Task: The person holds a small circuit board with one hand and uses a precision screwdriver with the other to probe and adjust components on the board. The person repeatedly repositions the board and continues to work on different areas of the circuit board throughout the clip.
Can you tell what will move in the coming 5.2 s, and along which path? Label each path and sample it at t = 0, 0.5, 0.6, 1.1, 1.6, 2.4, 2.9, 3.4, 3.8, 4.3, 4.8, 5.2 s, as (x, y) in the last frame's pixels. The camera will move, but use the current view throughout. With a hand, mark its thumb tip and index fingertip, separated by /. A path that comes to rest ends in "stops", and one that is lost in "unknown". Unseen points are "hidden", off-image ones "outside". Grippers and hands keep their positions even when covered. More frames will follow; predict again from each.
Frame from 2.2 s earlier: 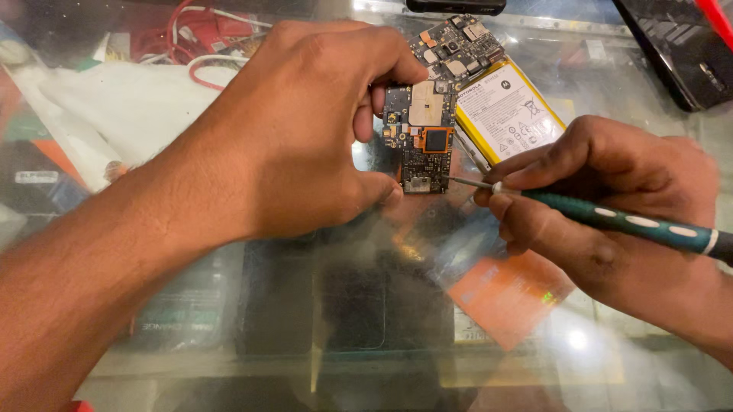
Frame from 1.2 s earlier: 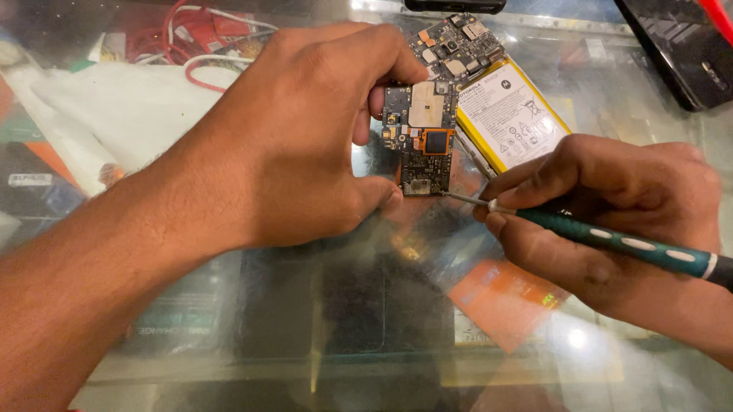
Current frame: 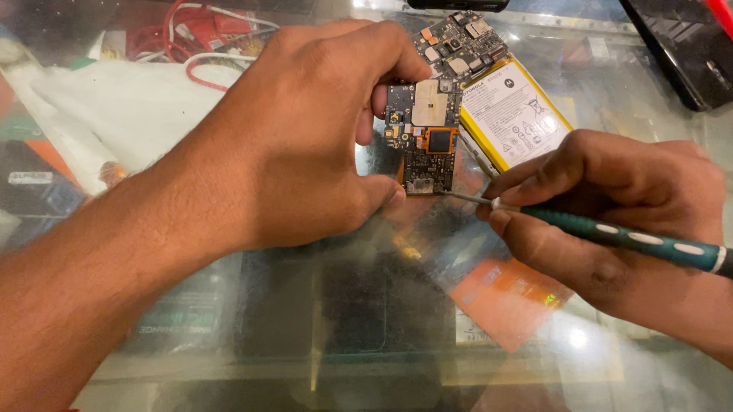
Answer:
right hand: (514, 214)/(524, 208) (512, 207)/(526, 202) (513, 214)/(526, 204) (518, 211)/(528, 202) (515, 213)/(526, 209) (511, 210)/(525, 207) (505, 212)/(524, 205) (516, 206)/(526, 199) (500, 212)/(523, 203) (500, 214)/(515, 199) (504, 214)/(522, 209) (492, 218)/(515, 202)

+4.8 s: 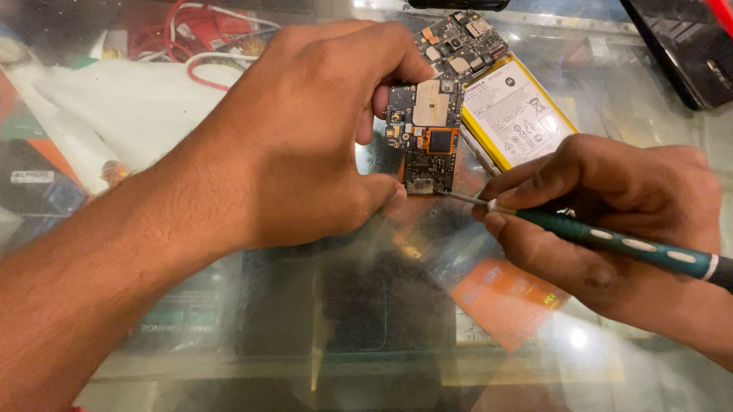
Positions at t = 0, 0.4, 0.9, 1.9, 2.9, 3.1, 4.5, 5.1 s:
teal precision screwdriver: (598, 235) (594, 239) (594, 235) (572, 258) (593, 245) (591, 244) (597, 239) (593, 238)
left hand: (390, 179)/(411, 94) (393, 177)/(409, 92) (394, 174)/(409, 90) (394, 175)/(408, 95) (394, 172)/(412, 89) (396, 174)/(412, 91) (406, 177)/(414, 94) (404, 176)/(413, 91)
right hand: (505, 213)/(523, 208) (493, 218)/(516, 202) (494, 208)/(516, 195) (481, 224)/(502, 208) (490, 218)/(511, 206) (489, 212)/(510, 199) (493, 213)/(518, 203) (486, 214)/(516, 203)

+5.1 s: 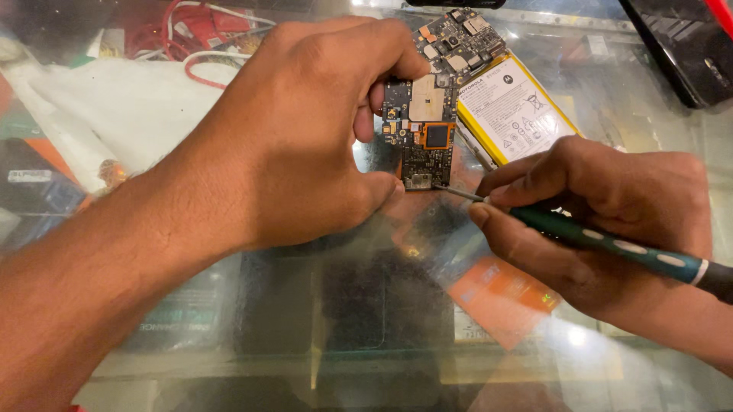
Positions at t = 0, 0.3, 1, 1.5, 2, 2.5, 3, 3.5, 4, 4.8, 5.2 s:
teal precision screwdriver: (590, 237) (572, 253) (584, 281) (581, 260) (578, 260) (586, 254) (586, 256) (586, 250) (586, 251) (585, 250) (593, 249)

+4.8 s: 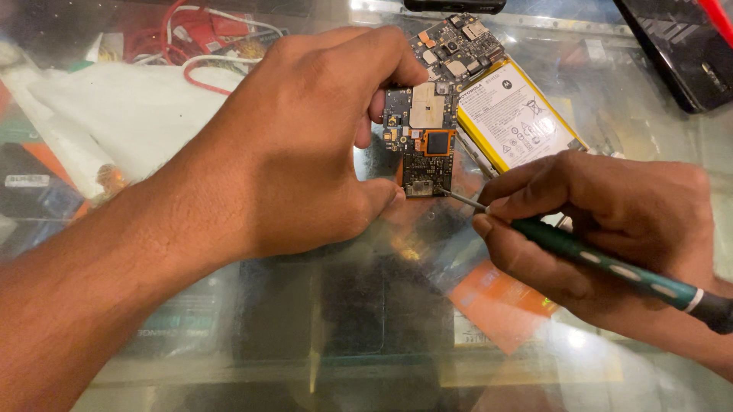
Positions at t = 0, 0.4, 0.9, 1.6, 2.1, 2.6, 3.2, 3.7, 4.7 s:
teal precision screwdriver: (585, 254) (593, 253) (592, 253) (607, 245) (610, 243) (611, 241) (609, 246) (599, 244) (593, 252)
right hand: (488, 223)/(509, 212) (494, 219)/(518, 212) (493, 217)/(517, 208) (507, 210)/(535, 204) (510, 215)/(529, 208) (508, 206)/(531, 202) (507, 212)/(529, 209) (496, 211)/(521, 201) (494, 222)/(512, 210)

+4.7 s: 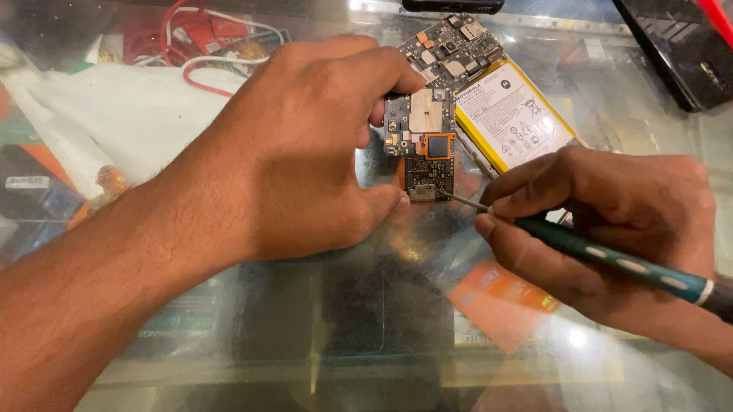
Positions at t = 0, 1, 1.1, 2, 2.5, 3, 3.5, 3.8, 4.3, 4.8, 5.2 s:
teal precision screwdriver: (591, 252) (596, 246) (602, 244) (597, 246) (599, 249) (604, 245) (608, 249) (608, 243) (613, 244) (601, 246) (584, 252)
right hand: (492, 222)/(510, 211) (496, 219)/(516, 212) (500, 217)/(518, 210) (492, 215)/(517, 208) (498, 218)/(522, 211) (500, 215)/(522, 209) (504, 214)/(527, 213) (505, 215)/(529, 210) (510, 216)/(529, 216) (498, 214)/(522, 210) (489, 234)/(505, 218)

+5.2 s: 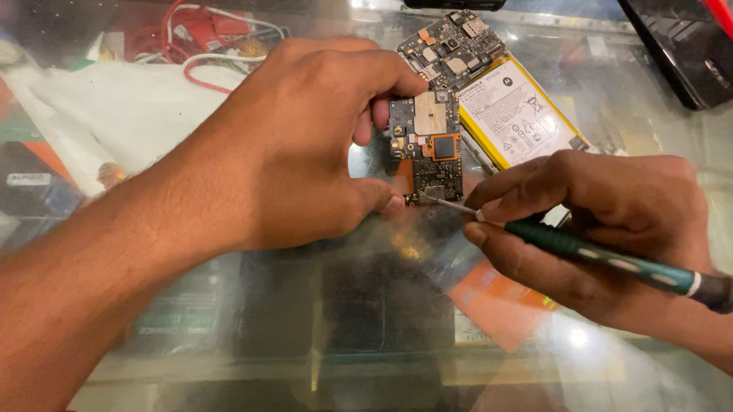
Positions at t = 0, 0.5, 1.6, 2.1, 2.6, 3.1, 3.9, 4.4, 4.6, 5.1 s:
small circuit board with orange-framed chip: (429, 147) (430, 148) (428, 149) (413, 112) (418, 121) (425, 131) (409, 127) (403, 117) (408, 122) (410, 122)
teal precision screwdriver: (584, 252) (566, 252) (579, 248) (625, 241) (575, 208) (522, 222) (559, 222) (600, 234) (595, 238) (573, 237)
left hand: (389, 194)/(415, 100) (397, 194)/(414, 107) (386, 207)/(415, 89) (377, 162)/(411, 50) (380, 168)/(418, 58) (402, 195)/(431, 72) (400, 188)/(413, 69) (402, 190)/(405, 53) (412, 193)/(429, 54) (410, 205)/(427, 50)
right hand: (489, 232)/(505, 217) (484, 242)/(495, 214) (496, 227)/(499, 179) (542, 220)/(557, 179) (498, 189)/(499, 158) (478, 226)/(472, 163) (495, 204)/(490, 170) (517, 212)/(532, 184) (521, 216)/(523, 186) (505, 228)/(519, 201)

